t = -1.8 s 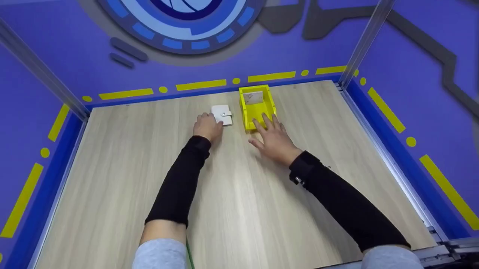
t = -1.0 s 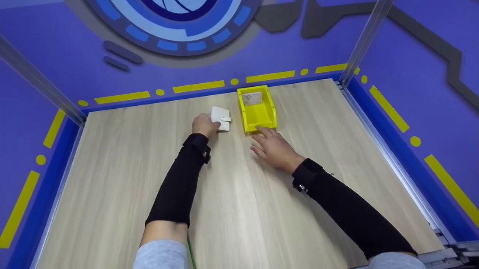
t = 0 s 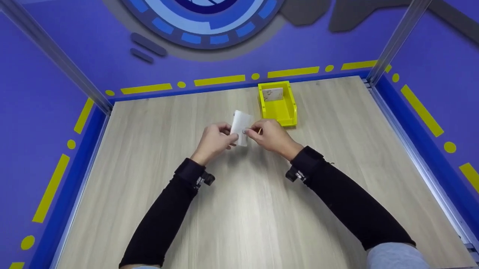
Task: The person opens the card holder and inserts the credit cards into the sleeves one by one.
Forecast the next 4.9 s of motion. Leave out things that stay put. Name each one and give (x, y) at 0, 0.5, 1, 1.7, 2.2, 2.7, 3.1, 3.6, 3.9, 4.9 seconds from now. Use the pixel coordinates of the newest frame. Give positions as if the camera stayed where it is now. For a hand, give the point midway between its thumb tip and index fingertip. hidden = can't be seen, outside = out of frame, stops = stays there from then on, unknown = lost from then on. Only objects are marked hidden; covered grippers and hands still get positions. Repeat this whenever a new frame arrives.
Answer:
white card holder with clear sleeves: (241, 128) (243, 127) (243, 129) (246, 130) (247, 134) (246, 137) (246, 139) (248, 140) (248, 141) (254, 143)
left hand: (238, 137) (245, 140) (242, 140) (243, 141) (243, 144) (241, 148) (242, 149) (246, 150) (246, 151) (248, 142)
right hand: (249, 135) (252, 136) (259, 136) (263, 128) (261, 131) (258, 135) (259, 136) (259, 135) (259, 137) (264, 139)

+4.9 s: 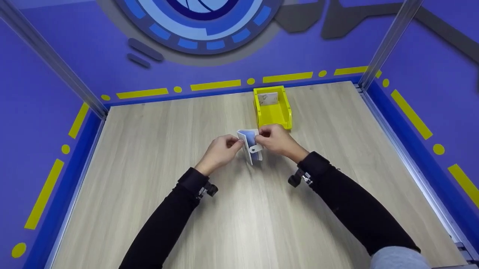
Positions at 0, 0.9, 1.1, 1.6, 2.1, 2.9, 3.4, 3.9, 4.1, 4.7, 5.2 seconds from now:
white card holder with clear sleeves: (250, 146) (250, 149) (251, 151) (247, 154) (246, 160) stops
left hand: (245, 145) (249, 149) (247, 149) (235, 151) (231, 154) (237, 157) (229, 162) (227, 166) stops
right hand: (260, 142) (258, 147) (260, 148) (265, 147) (267, 155) (255, 152) (264, 156) (263, 154) (261, 154) (260, 154) (258, 151)

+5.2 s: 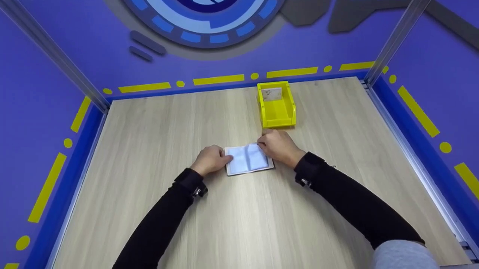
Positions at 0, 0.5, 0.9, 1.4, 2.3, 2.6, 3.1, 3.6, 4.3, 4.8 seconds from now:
pale pink printed card: (272, 94) (272, 94) (272, 94) (272, 94) (272, 94) (272, 94) (271, 94) (271, 91) (277, 79) (255, 119)
right hand: (261, 147) (260, 149) (246, 149) (246, 151) (288, 92) (285, 89) (282, 87) (283, 86) (289, 84) (269, 121)

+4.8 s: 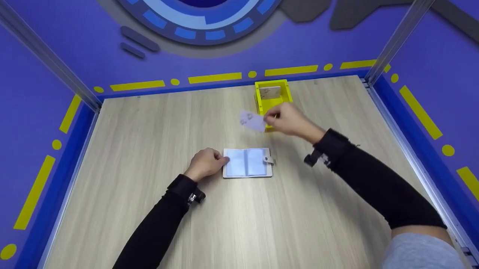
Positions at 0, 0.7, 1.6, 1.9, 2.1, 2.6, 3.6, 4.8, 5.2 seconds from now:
pale pink printed card: (253, 121) (258, 158) (249, 159) (244, 159) (247, 157) (254, 157) (253, 160) (243, 160) (240, 161)
right hand: (268, 123) (277, 161) (266, 166) (263, 167) (265, 166) (271, 166) (267, 169) (261, 171) (258, 172)

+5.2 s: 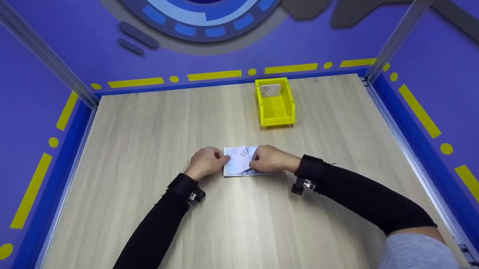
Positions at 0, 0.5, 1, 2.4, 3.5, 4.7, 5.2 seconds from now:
right hand: (258, 170) (253, 170) (249, 169) (263, 153) (242, 148) (247, 117) (278, 87)

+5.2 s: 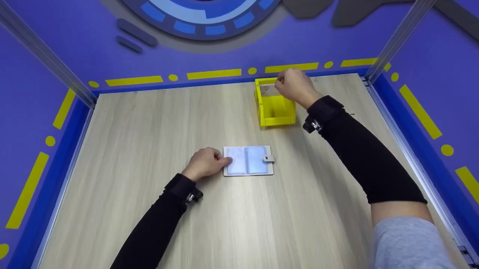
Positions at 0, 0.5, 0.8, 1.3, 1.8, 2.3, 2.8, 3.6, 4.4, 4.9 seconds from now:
pale pink printed card: (270, 90) (270, 90) (270, 90) (269, 90) (270, 90) (270, 88) (270, 86) (260, 95) (255, 151) (253, 152)
right hand: (279, 87) (288, 89) (283, 84) (281, 83) (281, 82) (282, 82) (282, 81) (274, 102) (269, 153) (268, 157)

